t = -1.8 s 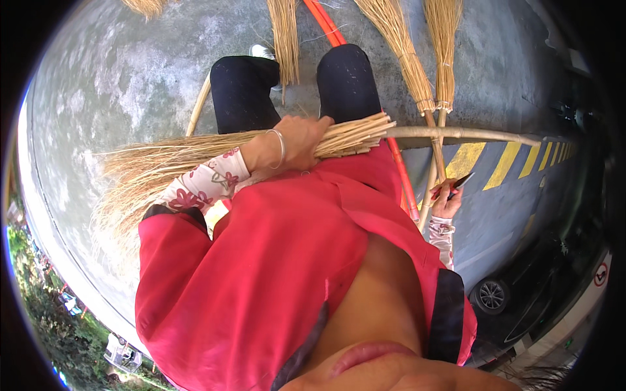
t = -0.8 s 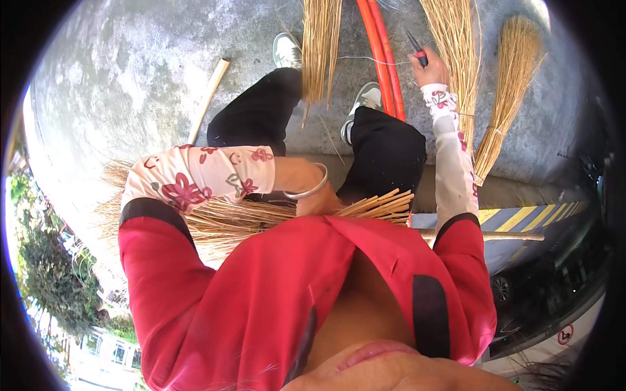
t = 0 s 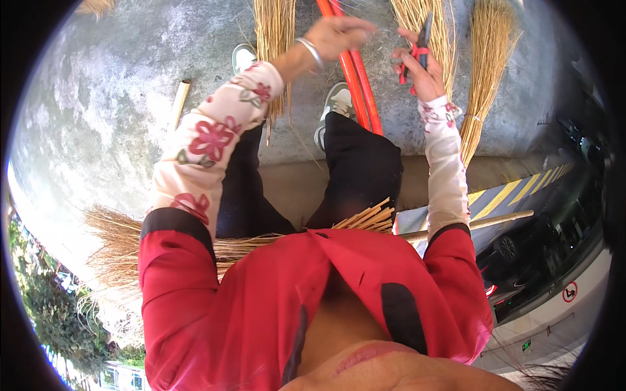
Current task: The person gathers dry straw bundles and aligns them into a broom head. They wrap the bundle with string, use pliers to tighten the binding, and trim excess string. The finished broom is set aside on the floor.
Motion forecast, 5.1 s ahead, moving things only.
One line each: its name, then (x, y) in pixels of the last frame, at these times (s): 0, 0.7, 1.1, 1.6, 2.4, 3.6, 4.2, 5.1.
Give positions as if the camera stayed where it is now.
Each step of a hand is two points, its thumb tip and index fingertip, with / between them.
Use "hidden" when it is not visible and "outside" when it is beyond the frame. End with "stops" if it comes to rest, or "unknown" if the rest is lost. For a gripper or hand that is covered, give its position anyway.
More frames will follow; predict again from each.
straw broom with bamboo handle: (279, 239) (279, 239) (279, 239) (279, 239) (279, 239) (279, 239) (279, 239) (303, 270)
red-handled pliers: (419, 51) (375, 43) (377, 46) (375, 45) (381, 58) hidden (411, 226) (411, 226)
thin metal wire: (344, 42) (354, 24) (351, 27) (359, 40) hidden outside (364, 57) (404, 190)
left hand: (368, 37)/(374, 30) (332, 32)/(356, 25) (330, 37)/(353, 33) (354, 36)/(363, 38) (365, 35)/(370, 40) outside outside (318, 274)/(318, 232)
right hand: (400, 55)/(397, 38) (368, 39)/(351, 40) (368, 41)/(351, 46) (359, 48)/(360, 60) (366, 59)/(363, 65) (405, 237)/(412, 232) (460, 241)/(458, 246) (366, 267)/(365, 256)

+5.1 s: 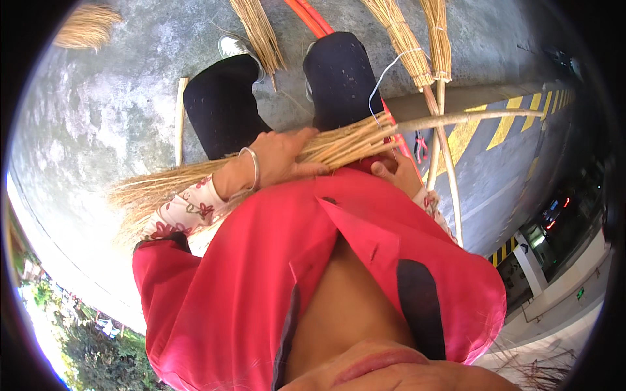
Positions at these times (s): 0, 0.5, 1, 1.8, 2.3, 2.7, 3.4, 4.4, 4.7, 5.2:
straw broom with bamboo handle: (298, 156) (298, 151) (293, 71) (285, 74) (301, 76) (290, 82) (298, 91) (240, 66) (238, 63) (282, 66)
thin metal wire: (383, 74) (379, 61) (434, 67) (491, 81) hidden hidden hidden hidden hidden hidden
left hand: (322, 172)/(313, 133) (308, 164)/(303, 126) (299, 103)/(318, 71) (292, 99)/(308, 72) (287, 107)/(307, 84) (289, 102)/(307, 81) (305, 107)/(315, 75) (268, 74)/(262, 54) (259, 86)/(257, 70) (322, 114)/(312, 95)
right hand: (376, 158)/(374, 155) (351, 126)/(349, 136) (353, 44)/(345, 61) (455, 119)/(443, 118) (395, 115)/(393, 116) (387, 117)/(385, 116) (417, 104)/(410, 83) (332, 71)/(315, 42) (332, 67)/(320, 47) (332, 73)/(320, 58)

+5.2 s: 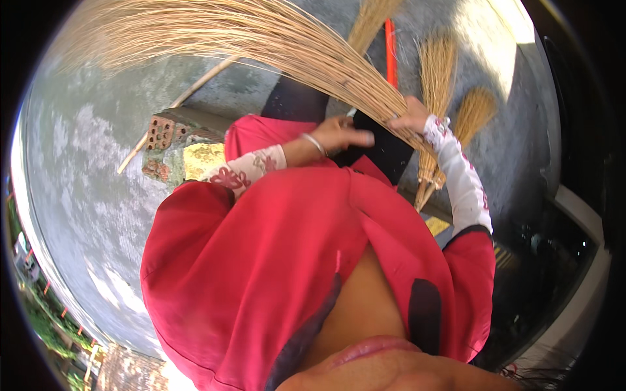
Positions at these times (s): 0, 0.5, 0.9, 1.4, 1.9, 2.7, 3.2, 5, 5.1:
straw broom with bamboo handle: (367, 93) (358, 89) (356, 84) (345, 80) (344, 79) (342, 87) (336, 79) (312, 72) (313, 72)
left hand: (375, 139)/(365, 126) (375, 96)/(383, 86) (371, 89)/(374, 76) (361, 84)/(358, 77) (363, 86)/(349, 69) (350, 83)/(351, 63) (351, 77)/(340, 65) outside outside
right hand: (389, 124)/(385, 111) (379, 131)/(374, 117) (366, 128)/(365, 117) (352, 110)/(366, 89) (374, 88)/(359, 93) (375, 87)/(361, 87) (335, 130)/(336, 93) (335, 136)/(354, 111) (334, 135)/(353, 111)

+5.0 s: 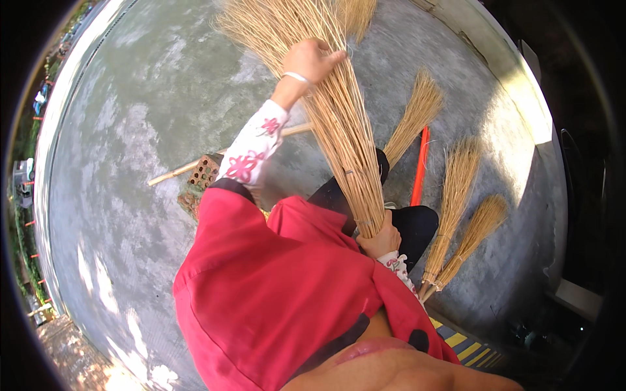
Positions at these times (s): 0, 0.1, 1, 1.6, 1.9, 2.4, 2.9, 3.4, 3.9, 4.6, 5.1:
straw broom with bamboo handle: (358, 176) (358, 176) (365, 177) (364, 181) (365, 182) (359, 186) (357, 177) (357, 176) (351, 170) (350, 163) (350, 182)
thin sprig of straw: hidden hidden hidden hidden (376, 91) (413, 124) (374, 75) (369, 77) (312, 17) (70, 75) (221, 58)
left hand: (343, 60)/(327, 55) (346, 60)/(321, 53) (364, 55)/(357, 22) (406, 92)/(416, 65) (363, 84)/(353, 54) (406, 86)/(398, 69) (360, 55)/(350, 43) (348, 22)/(343, 16) outside unknown
right hand: (360, 232)/(381, 215) (360, 231)/(380, 214) (361, 230)/(380, 210) (361, 230)/(380, 210) (361, 230)/(380, 210) (361, 228)/(380, 205) (358, 229)/(379, 204) (358, 228)/(380, 196) (357, 227)/(378, 194) (355, 227)/(375, 198) (348, 228)/(367, 197)

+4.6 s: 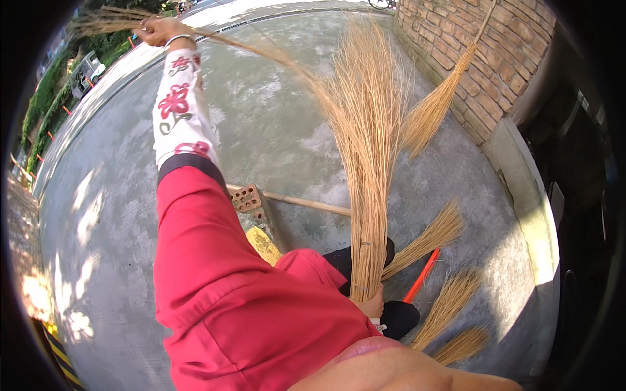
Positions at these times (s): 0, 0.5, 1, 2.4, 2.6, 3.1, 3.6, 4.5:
straw broom with bamboo handle: (368, 244) (361, 260) (353, 251) (366, 248) (371, 251) (384, 252) (384, 252) (393, 261)
thin sprig of straw: (210, 37) (351, 144) (436, 241) (420, 241) stops
right hand: (349, 298)/(375, 282) (343, 296)/(369, 278) (340, 295)/(363, 278) (348, 298)/(370, 281) (352, 297)/(366, 280) (364, 304)/(367, 291) (360, 303)/(369, 290) (384, 312)/(383, 302)

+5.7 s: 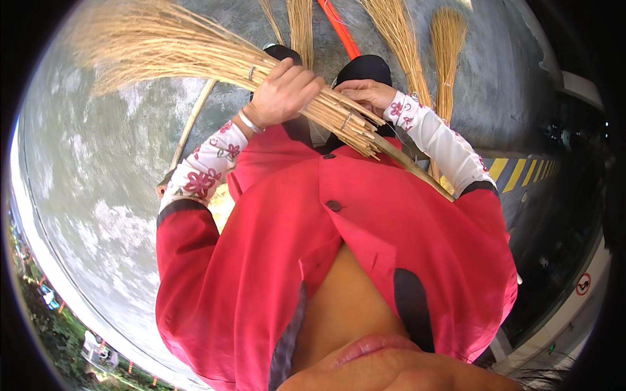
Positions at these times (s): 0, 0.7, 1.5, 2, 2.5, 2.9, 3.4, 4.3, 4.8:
straw broom with bamboo handle: (289, 90) (285, 95) (286, 94) (288, 97) (293, 88) (294, 83) (220, 71) (226, 94) (216, 81)
thin metal wire: hidden (367, 103) (394, 132) (404, 143) hidden hidden hidden hidden hidden
left hand: (308, 96)/(318, 81) (306, 101)/(315, 89) (298, 99)/(321, 87) (292, 104)/(319, 92) (301, 99)/(319, 90) (310, 101)/(321, 90) (249, 82)/(247, 69) (246, 97)/(242, 84) (238, 89)/(235, 75)
right hand: (342, 92)/(332, 94) (408, 107)/(399, 99) (433, 154)/(431, 153) (413, 183)/(414, 182) (334, 138)/(353, 97) (334, 137)/(324, 101) (279, 106)/(269, 91) (253, 103)/(257, 105) (248, 105)/(249, 99)

